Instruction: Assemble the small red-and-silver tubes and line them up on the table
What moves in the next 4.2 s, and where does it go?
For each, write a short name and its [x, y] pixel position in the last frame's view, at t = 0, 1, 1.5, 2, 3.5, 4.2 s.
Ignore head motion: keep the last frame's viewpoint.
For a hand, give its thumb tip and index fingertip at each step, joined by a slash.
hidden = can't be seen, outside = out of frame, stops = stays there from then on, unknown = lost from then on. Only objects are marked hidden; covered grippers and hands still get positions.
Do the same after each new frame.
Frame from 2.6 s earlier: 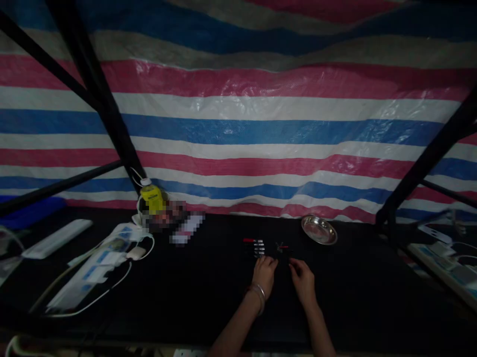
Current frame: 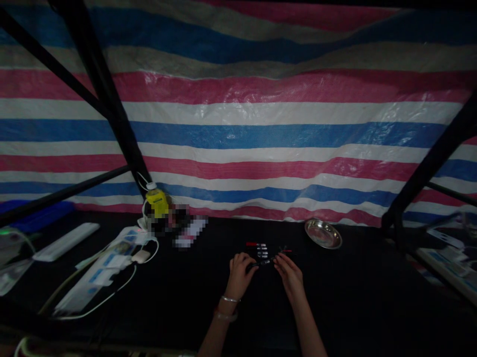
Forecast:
left hand: [257, 267]/[257, 264] [261, 261]/[260, 259] [251, 257]/[255, 264] [245, 256]/[243, 265] [245, 253]/[246, 256] [282, 268]/[290, 260]
right hand: [279, 259]/[279, 254] [268, 250]/[266, 245] [266, 249]/[265, 243] [266, 261]/[266, 257] [291, 259]/[291, 255] [292, 261]/[290, 258]

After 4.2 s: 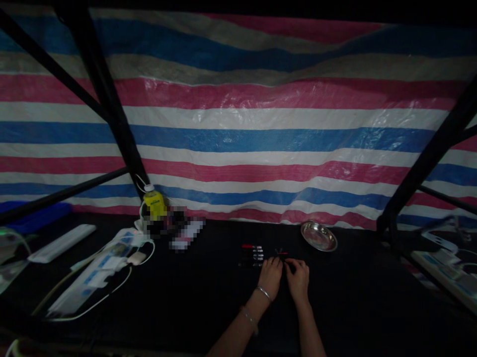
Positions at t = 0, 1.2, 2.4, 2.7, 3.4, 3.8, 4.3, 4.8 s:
left hand: [277, 270]/[285, 263] [268, 279]/[277, 278] [261, 264]/[259, 264] [263, 266]/[260, 267] [243, 265]/[240, 257] [243, 266]/[243, 257] [246, 263]/[242, 257] [247, 262]/[246, 256]
right hand: [288, 264]/[286, 261] [285, 265]/[284, 262] [268, 278]/[266, 273] [267, 278]/[265, 273] [272, 263]/[268, 261] [265, 258]/[262, 258] [253, 249]/[250, 245] [258, 245]/[257, 241]

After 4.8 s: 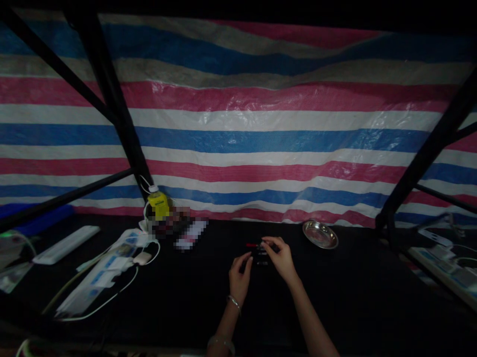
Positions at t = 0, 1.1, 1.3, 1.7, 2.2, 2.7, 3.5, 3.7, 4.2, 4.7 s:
left hand: [252, 259]/[251, 254] [243, 254]/[244, 256] [243, 254]/[244, 256] [242, 253]/[243, 255] [274, 259]/[283, 254] [281, 276]/[290, 276] [271, 263]/[275, 264] [272, 264]/[274, 265] [274, 267]/[274, 266] [260, 260]/[260, 257]
right hand: [263, 243]/[262, 239] [266, 257]/[265, 256] [266, 257]/[265, 256] [285, 259]/[285, 255] [289, 262]/[286, 257] [291, 260]/[289, 256] [279, 268]/[276, 266] [280, 266]/[276, 264] [277, 270]/[274, 265] [276, 262]/[274, 259]

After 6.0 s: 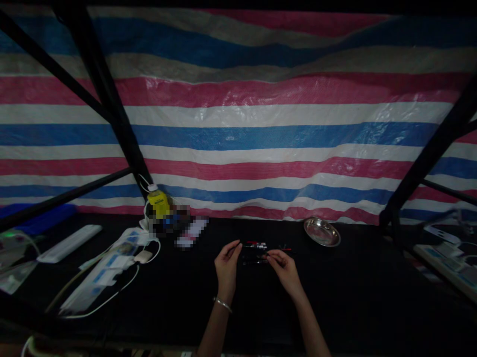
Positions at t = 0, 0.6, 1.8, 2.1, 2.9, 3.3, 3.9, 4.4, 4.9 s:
left hand: [241, 246]/[238, 241] [246, 250]/[242, 245] [245, 246]/[244, 244] [244, 249]/[245, 247] [244, 251]/[246, 249] [242, 251]/[244, 249] [242, 249]/[242, 248] [241, 247]/[242, 247] [268, 243]/[276, 242]
right hand: [268, 257]/[266, 254] [269, 255]/[267, 252] [265, 250]/[264, 246] [263, 251]/[262, 248] [263, 252]/[261, 251] [273, 247]/[271, 246] [289, 253]/[285, 247] [287, 257]/[284, 247] [285, 256]/[282, 249]

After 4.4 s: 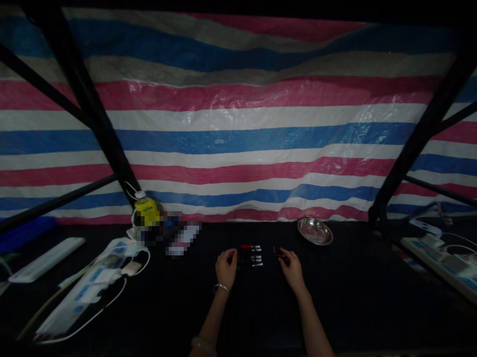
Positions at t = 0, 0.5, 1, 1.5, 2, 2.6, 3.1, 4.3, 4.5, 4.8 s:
small thin red part: [279, 255] [277, 256] [280, 257] [276, 254] [271, 260] [269, 260] [270, 260] [265, 249] [263, 250] hidden
left hand: [235, 252]/[237, 251] [262, 246]/[271, 244] [271, 252]/[276, 257] [271, 251]/[275, 246] [266, 262]/[268, 257] [266, 264]/[269, 260] [269, 266]/[270, 260] [239, 255]/[240, 248] [240, 252]/[239, 249] [237, 250]/[235, 249]
right hand: [282, 259]/[279, 248] [280, 258]/[277, 251] [281, 261]/[279, 255] [277, 257]/[276, 255] [274, 263]/[270, 260] [272, 265]/[270, 262] [271, 266]/[268, 263] [268, 249]/[267, 251] stops

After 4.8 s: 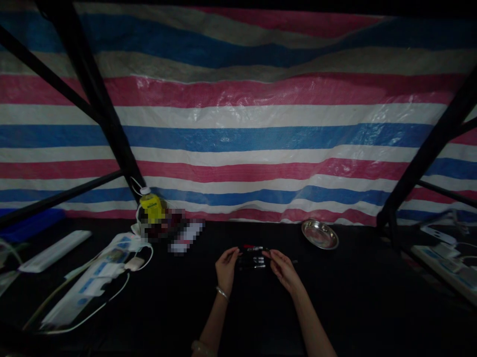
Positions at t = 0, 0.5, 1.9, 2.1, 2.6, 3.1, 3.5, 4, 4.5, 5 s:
left hand: [239, 250]/[238, 249] [240, 251]/[239, 250] [240, 252]/[239, 250] [238, 252]/[237, 249] [235, 251]/[234, 249] [240, 247]/[238, 244] [240, 249]/[242, 247] [241, 252]/[243, 248] [242, 250]/[244, 248] [249, 248]/[249, 246]
right hand: [273, 253]/[270, 253] [270, 254]/[268, 255] [260, 251]/[258, 244] [253, 250]/[253, 238] [252, 246]/[251, 239] [262, 249]/[259, 248] [262, 252]/[261, 249] [280, 251]/[276, 246] [290, 261]/[286, 249] [286, 254]/[286, 254]

